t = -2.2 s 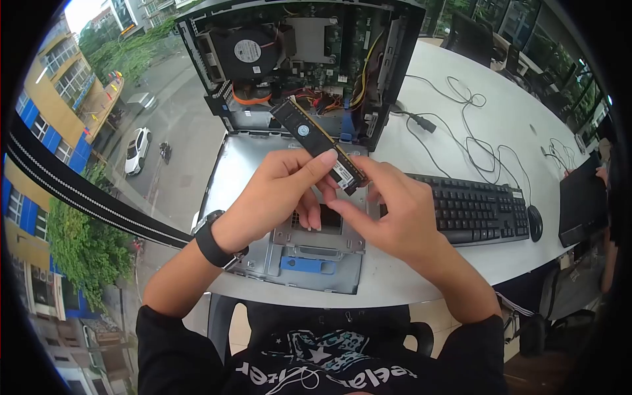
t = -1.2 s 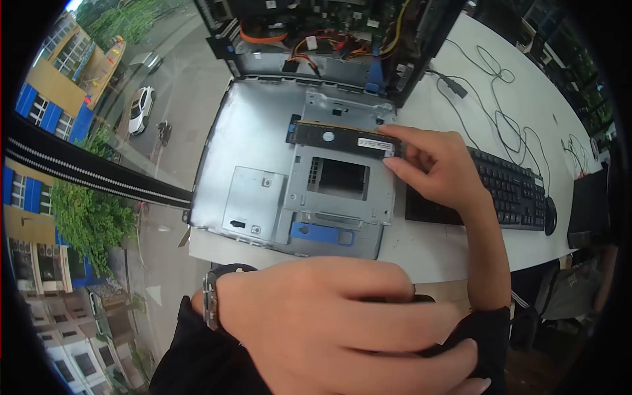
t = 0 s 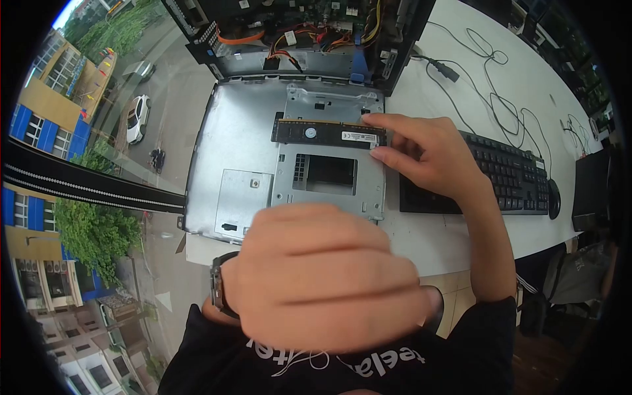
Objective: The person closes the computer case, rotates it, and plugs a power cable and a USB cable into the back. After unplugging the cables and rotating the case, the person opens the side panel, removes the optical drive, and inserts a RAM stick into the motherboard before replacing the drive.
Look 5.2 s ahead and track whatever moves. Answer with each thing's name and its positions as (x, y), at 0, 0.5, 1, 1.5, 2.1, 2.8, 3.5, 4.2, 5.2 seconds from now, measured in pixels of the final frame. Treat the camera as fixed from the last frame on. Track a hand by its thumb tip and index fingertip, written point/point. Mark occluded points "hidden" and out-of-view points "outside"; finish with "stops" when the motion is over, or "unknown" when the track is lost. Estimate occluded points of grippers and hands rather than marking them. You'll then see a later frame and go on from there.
black RAM stick: (330, 134) (331, 135) (326, 130) (321, 131) (321, 131) (313, 129) outside outside outside
left hand: (385, 312)/(407, 314) (356, 242)/(383, 213) (345, 215)/(367, 199) stops
right hand: (380, 155)/(372, 124) (386, 150)/(374, 122) (385, 154)/(373, 126) (409, 137)/(401, 137) (394, 145)/(376, 128) (327, 165)/(327, 123) outside outside outside

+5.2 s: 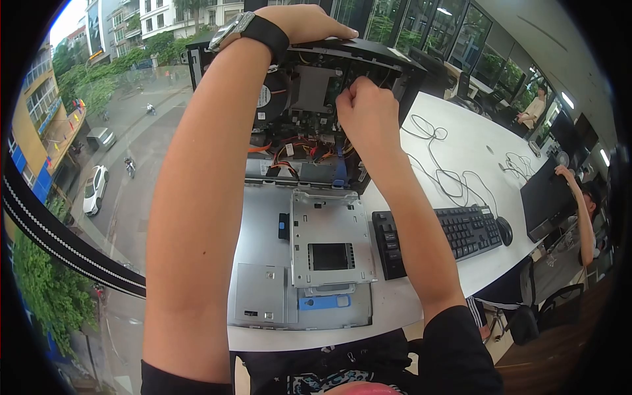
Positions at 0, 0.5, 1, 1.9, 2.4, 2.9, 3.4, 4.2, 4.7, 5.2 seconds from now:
left hand: (358, 37)/(325, 37) (356, 35)/(330, 37) (346, 36)/(331, 36) (339, 38)/(326, 35) (339, 40)/(330, 36) (335, 39)/(327, 34) (338, 39)/(331, 34) (329, 47)/(320, 40) (325, 43)/(314, 34) (329, 48)/(322, 38)
right hand: (347, 93)/(354, 98) (348, 90)/(355, 95) (343, 94)/(354, 107) (346, 93)/(351, 106) (338, 106)/(346, 117) (336, 110)/(346, 126) (341, 113)/(352, 125) (339, 111)/(348, 127) stops

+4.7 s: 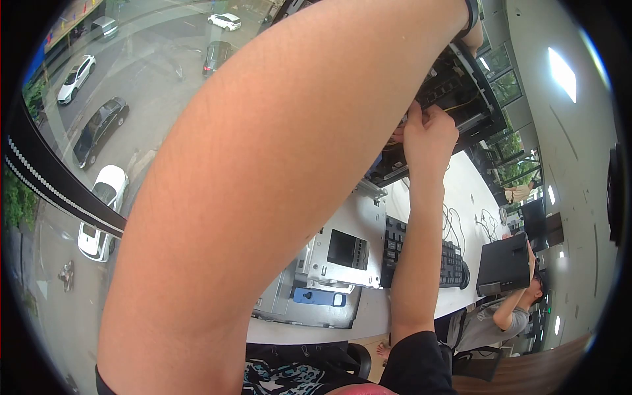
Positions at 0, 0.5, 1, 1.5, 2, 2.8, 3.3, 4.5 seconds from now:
left hand: (466, 50)/(449, 31) (468, 57)/(454, 40) (472, 55)/(449, 35) (479, 61)/(451, 42) (482, 60)/(446, 38) (466, 54)/(458, 47) (485, 60)/(455, 46) (485, 63)/(449, 47)
right hand: (413, 104)/(411, 125) (412, 103)/(410, 124) (410, 103)/(410, 121) (414, 103)/(414, 116) (414, 103)/(411, 114) (443, 86)/(439, 88) (444, 85)/(437, 93) (399, 122)/(401, 126)

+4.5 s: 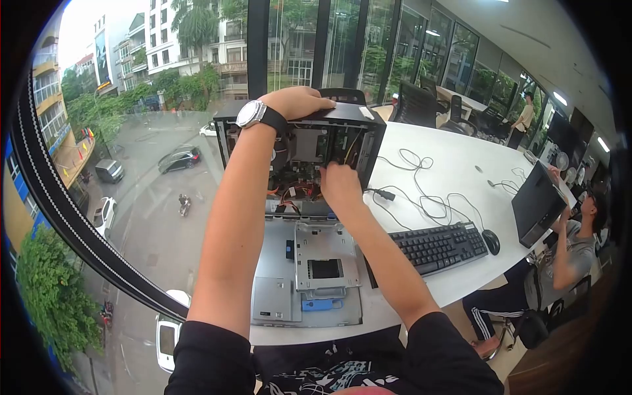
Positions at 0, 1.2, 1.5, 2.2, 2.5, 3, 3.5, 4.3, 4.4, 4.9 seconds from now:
silver metal drive bracket: (325, 260) (325, 260) (325, 260) (326, 258) (334, 210) (338, 175) (335, 173) (335, 168) stops
left hand: (334, 103)/(319, 107) (354, 119)/(345, 110) (316, 262)/(291, 254) (326, 269)/(298, 218) (326, 213)/(301, 168) (331, 174)/(317, 152) (326, 167)/(311, 148) (324, 160)/(309, 141) (323, 157)/(309, 138) (323, 154)/(311, 135)
right hand: (327, 174)/(331, 175) (386, 224)/(390, 227) (356, 249)/(359, 252) (353, 244)/(347, 238) (367, 199)/(361, 188) (376, 160)/(383, 150) (375, 153)/(387, 140) (359, 148)/(370, 128) (359, 148)/(369, 129) (357, 147)/(361, 132)

